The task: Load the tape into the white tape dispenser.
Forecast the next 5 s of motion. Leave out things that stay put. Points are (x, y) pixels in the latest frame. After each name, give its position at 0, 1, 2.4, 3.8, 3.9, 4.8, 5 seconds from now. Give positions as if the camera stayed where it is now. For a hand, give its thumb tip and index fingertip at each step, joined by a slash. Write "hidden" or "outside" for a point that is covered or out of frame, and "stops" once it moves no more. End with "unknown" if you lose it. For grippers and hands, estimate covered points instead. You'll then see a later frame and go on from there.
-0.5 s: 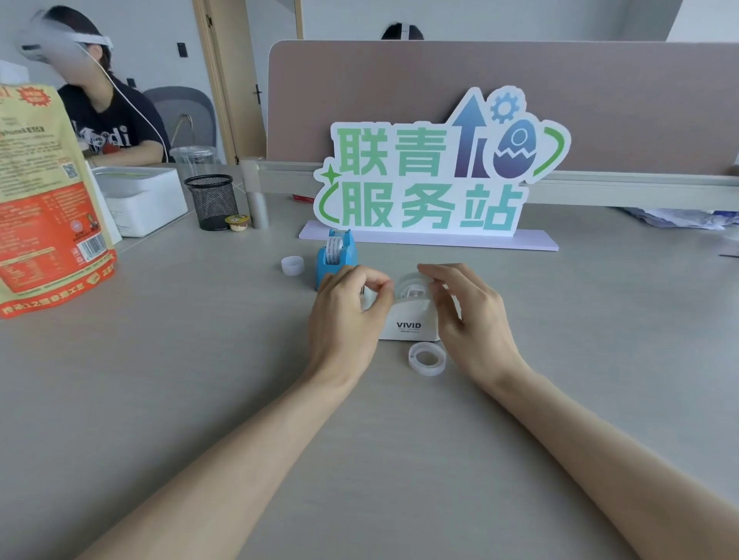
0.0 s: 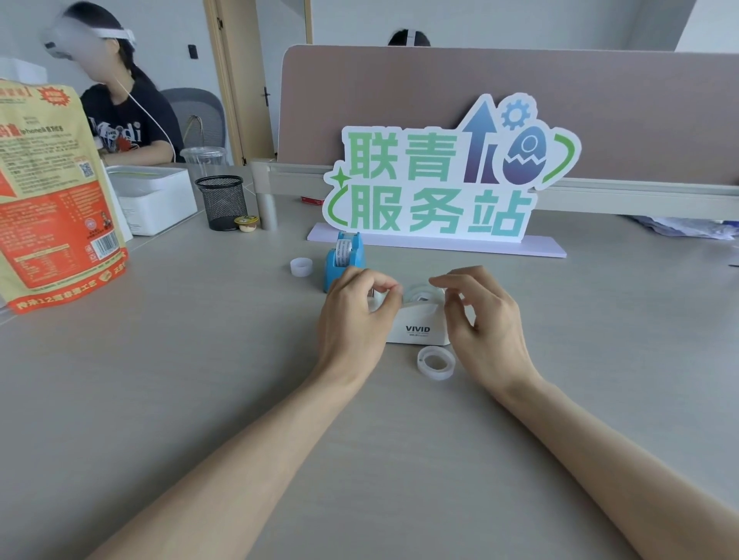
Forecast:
white tape dispenser: (413, 322) (413, 322) (413, 322) (413, 322) (413, 322) (394, 317) (393, 314)
clear tape roll: (421, 296) (417, 294) (416, 297) (413, 295) (413, 295) (408, 294) (406, 293)
left hand: (396, 289)/(398, 293) (394, 286)/(393, 292) (324, 275)/(326, 279) (350, 315)/(343, 325) (350, 315)/(345, 323) (361, 313)/(338, 327) (364, 299)/(347, 310)
right hand: (456, 295)/(435, 282) (453, 306)/(431, 288) (440, 306)/(428, 280) (438, 308)/(425, 279) (437, 309)/(425, 280) (430, 307)/(429, 298) (412, 308)/(430, 277)

